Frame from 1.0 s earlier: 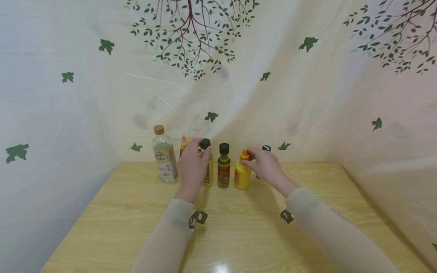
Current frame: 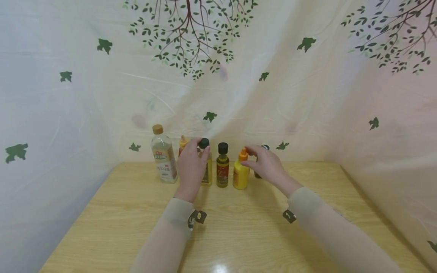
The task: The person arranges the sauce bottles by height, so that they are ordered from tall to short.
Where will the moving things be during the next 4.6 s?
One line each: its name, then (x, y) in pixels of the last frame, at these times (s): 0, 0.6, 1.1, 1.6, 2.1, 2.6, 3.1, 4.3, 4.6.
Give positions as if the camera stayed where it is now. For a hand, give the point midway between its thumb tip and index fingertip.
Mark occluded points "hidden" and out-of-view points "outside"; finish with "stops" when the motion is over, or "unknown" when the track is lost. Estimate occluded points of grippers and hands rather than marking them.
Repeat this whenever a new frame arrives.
small dark green bottle with black cap: (261, 162) (261, 162) (261, 162) (261, 162) (261, 162) (262, 163) (263, 163) (260, 172) (260, 173)
right hand: (243, 154) (257, 146) (265, 142) (265, 146) (263, 148) (262, 149) (264, 149) (260, 159) (260, 159)

